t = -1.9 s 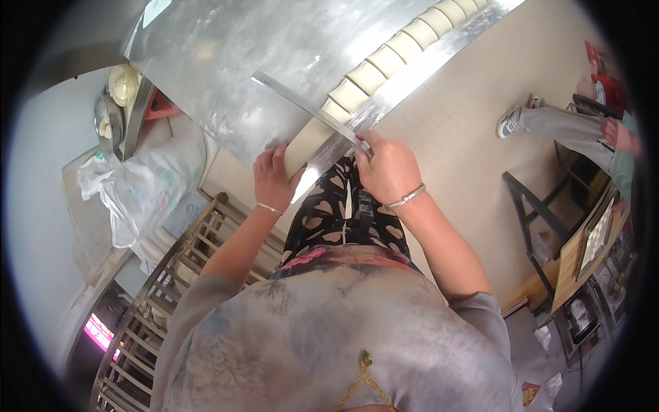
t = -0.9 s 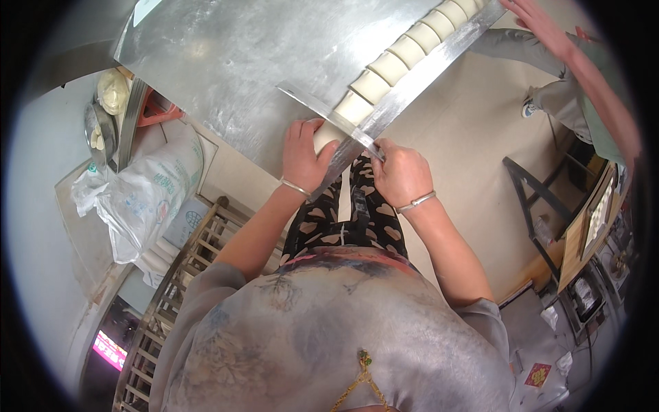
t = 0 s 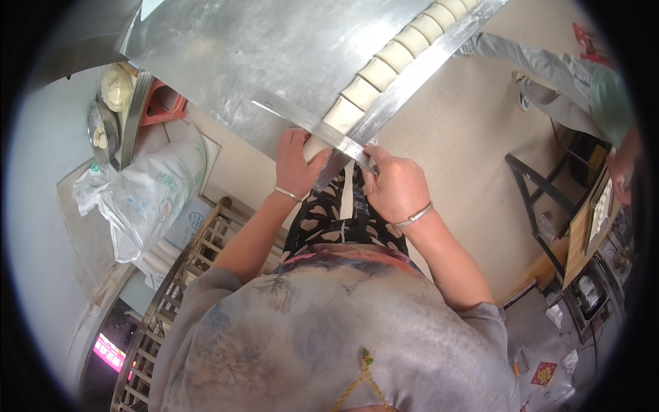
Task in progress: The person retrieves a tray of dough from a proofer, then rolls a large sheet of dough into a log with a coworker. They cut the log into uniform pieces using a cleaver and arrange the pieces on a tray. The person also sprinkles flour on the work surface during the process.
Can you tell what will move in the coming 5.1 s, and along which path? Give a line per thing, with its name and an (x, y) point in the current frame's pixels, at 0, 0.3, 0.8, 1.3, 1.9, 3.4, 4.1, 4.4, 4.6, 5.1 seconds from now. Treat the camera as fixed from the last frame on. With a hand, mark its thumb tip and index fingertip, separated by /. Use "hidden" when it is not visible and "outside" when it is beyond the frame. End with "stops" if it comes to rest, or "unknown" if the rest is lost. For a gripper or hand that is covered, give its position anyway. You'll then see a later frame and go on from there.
cleaver with orange handle: (307, 123) (316, 122) (310, 112) (299, 146) (295, 133) (277, 152) (320, 131) (286, 59) outside outside
dough log end scrap: (315, 148) (318, 146) (324, 140) (307, 163) (314, 157) (307, 169) hidden hidden hidden hidden
left hand: (326, 151)/(311, 131) (326, 152)/(312, 131) (329, 149)/(318, 122) (316, 168)/(302, 146) (317, 164)/(307, 137) (313, 181)/(297, 154) (115, 170)/(123, 153) (264, 136)/(253, 132) (282, 141)/(259, 133) (284, 147)/(256, 137)
right hand: (366, 170)/(373, 162) (366, 165)/(374, 161) (355, 145)/(360, 145) (352, 185)/(357, 176) (342, 157)/(349, 159) (333, 174)/(340, 171) (355, 161)/(367, 170) (354, 96)/(355, 77) (343, 16)/outside outside

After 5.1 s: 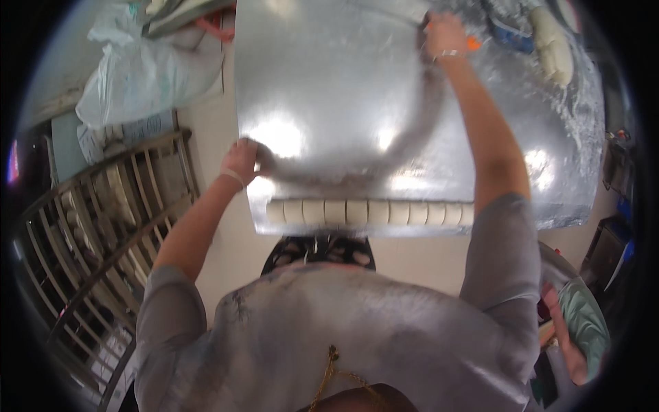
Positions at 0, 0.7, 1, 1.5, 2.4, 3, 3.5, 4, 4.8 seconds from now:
cleaver with orange handle: (402, 16) (418, 18) (425, 19) (436, 21) stops
pair of cut dough pieces: (285, 212) (296, 201) (266, 162) (371, 256) (498, 347) (456, 373) stops
pair of cut dough pieces: (324, 212) (325, 206) (310, 185) (409, 312) (451, 367) (429, 379) stops
left hand: (264, 174)/(254, 147) (300, 219)/(299, 194) (275, 178)/(273, 164) (390, 259)/(389, 262) (493, 352)/(494, 347) (455, 373)/(454, 376) (450, 366)/(446, 370) (450, 366)/(446, 370) (457, 365)/(452, 369)
right hand: (427, 30)/(428, 16) (320, 214)/(313, 191) (299, 190)/(316, 176) (419, 296)/(396, 293) (454, 364)/(451, 359) (429, 374)/(426, 378) (432, 370)/(431, 374) (432, 370)/(431, 374) (421, 373)/(422, 377)

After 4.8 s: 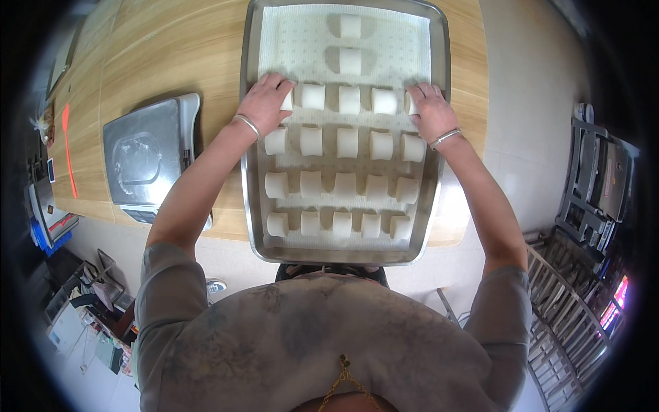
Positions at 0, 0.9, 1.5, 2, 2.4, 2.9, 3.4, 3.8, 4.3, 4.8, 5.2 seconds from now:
pair of cut dough pieces: (414, 374) (414, 374) (414, 374) (414, 374) (414, 374) (412, 372) (403, 378) (409, 354) (330, 272) (290, 84) (303, 61)
pair of cut dough pieces: (400, 378) (400, 378) (400, 378) (400, 378) (401, 377) (388, 376) (378, 377) (397, 372) (423, 312) (415, 100) (394, 64)
left hand: (286, 110)/(294, 84) (285, 127)/(280, 88) (297, 109)/(295, 75) (420, 302)/(440, 296) (433, 346)/(444, 350) (410, 365)/(409, 374) (400, 382)/(399, 374) (418, 355)/(411, 351) (343, 282)/(341, 249) (300, 100)/(293, 67) (310, 73)/(313, 48)
right hand: (415, 116)/(410, 88) (408, 130)/(415, 96) (404, 315)/(403, 309) (380, 350)/(383, 348) (397, 369)/(396, 377) (387, 369)/(385, 376) (382, 375)/(380, 372) (403, 371)/(400, 362) (421, 309)/(424, 297) (405, 112)/(418, 84) (391, 79)/(389, 54)

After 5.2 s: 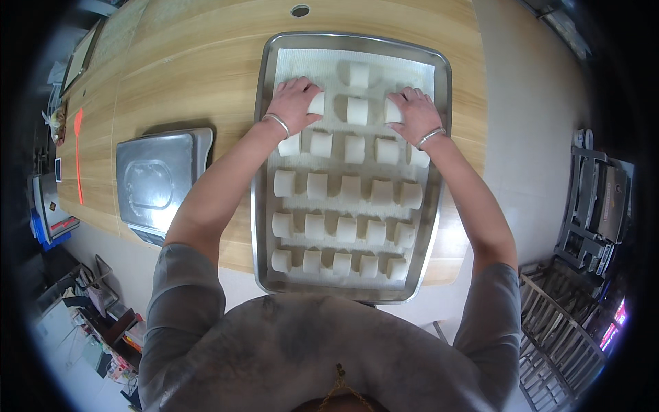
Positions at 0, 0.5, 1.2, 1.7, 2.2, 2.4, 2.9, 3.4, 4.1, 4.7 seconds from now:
pair of cut dough pieces: (433, 397) (433, 397) (433, 397) (433, 397) (433, 397) (433, 397) (433, 397) (433, 397) (425, 391) (419, 369)
pair of cut dough pieces: (420, 400) (420, 400) (420, 400) (420, 400) (420, 400) (420, 400) (420, 400) (420, 396) (397, 402) (403, 392)
pair of cut dough pieces: (396, 109) (394, 112) (405, 116) stops
left hand: (316, 115)/(321, 91) (324, 121)/(329, 98) (291, 117)/(296, 92) (292, 117)/(299, 91) (294, 130)/(290, 95) (285, 117)/(284, 88) (352, 173)/(362, 146) (455, 353)/(466, 353) (424, 388)/(424, 394) (429, 371)/(420, 368)
right hand: (392, 124)/(392, 99) (392, 126)/(389, 102) (420, 132)/(419, 104) (418, 131)/(422, 104) (410, 150)/(428, 115) (426, 238)/(443, 219) (385, 366)/(388, 363) (421, 389)/(417, 395) (393, 396)/(396, 401) (410, 392)/(406, 381)

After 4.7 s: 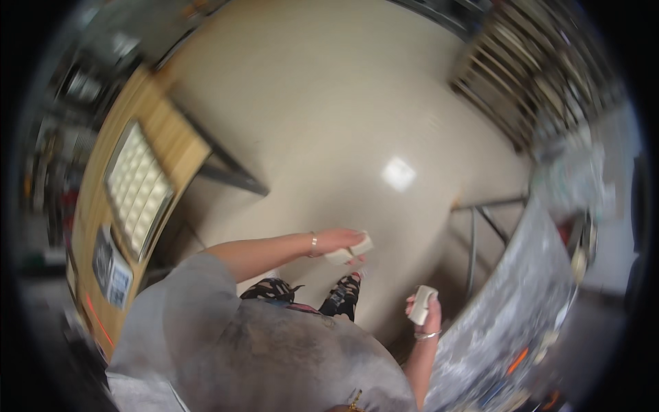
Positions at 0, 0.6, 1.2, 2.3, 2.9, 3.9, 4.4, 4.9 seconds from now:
pair of cut dough pieces: (349, 249) (126, 234) (118, 174) (124, 175) (125, 176) (124, 176) hidden hidden
pair of cut dough pieces: (422, 305) (136, 189) (125, 145) (134, 142) (139, 139) (131, 139) hidden hidden
left hand: (367, 238)/(370, 250) (127, 228)/(134, 226) (124, 175)/(120, 170) (127, 180)/(122, 170) (125, 185)/(121, 177) (128, 198)/(124, 187) (125, 167)/(123, 157) (275, 242)/(286, 231)
right hand: (438, 296)/(421, 289) (156, 174)/(165, 180) (138, 149)/(135, 141) (145, 142)/(139, 135) (149, 133)/(143, 131) (163, 145)/(157, 135) (222, 272)/(225, 267) (415, 361)/(417, 357)

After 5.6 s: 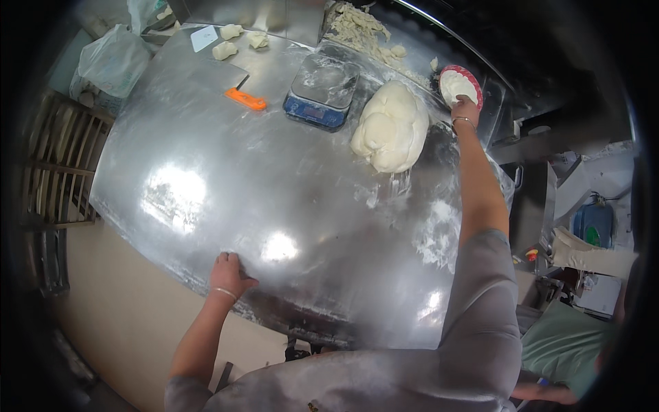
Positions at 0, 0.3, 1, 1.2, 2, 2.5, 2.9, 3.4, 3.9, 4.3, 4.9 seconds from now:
left hand: (253, 284)/(236, 263) (254, 288)/(236, 268) (257, 281)/(241, 273) (209, 312)/(203, 313) (201, 359)/(203, 363) (198, 353)/(199, 356) (203, 355)/(201, 357) (203, 361)/(201, 362) (190, 371)/(194, 373) (152, 351)/(155, 354) (184, 383)/(191, 388)
right hand: (454, 104)/(456, 95) (447, 97)/(448, 89) (254, 115)/(247, 111) (176, 154)/(172, 156) (164, 174)/(163, 172) (368, 222)/(363, 216) (469, 306)/(469, 298) (417, 318)/(416, 311) (294, 245)/(287, 239) (189, 160)/(188, 150) (209, 105)/(210, 90)

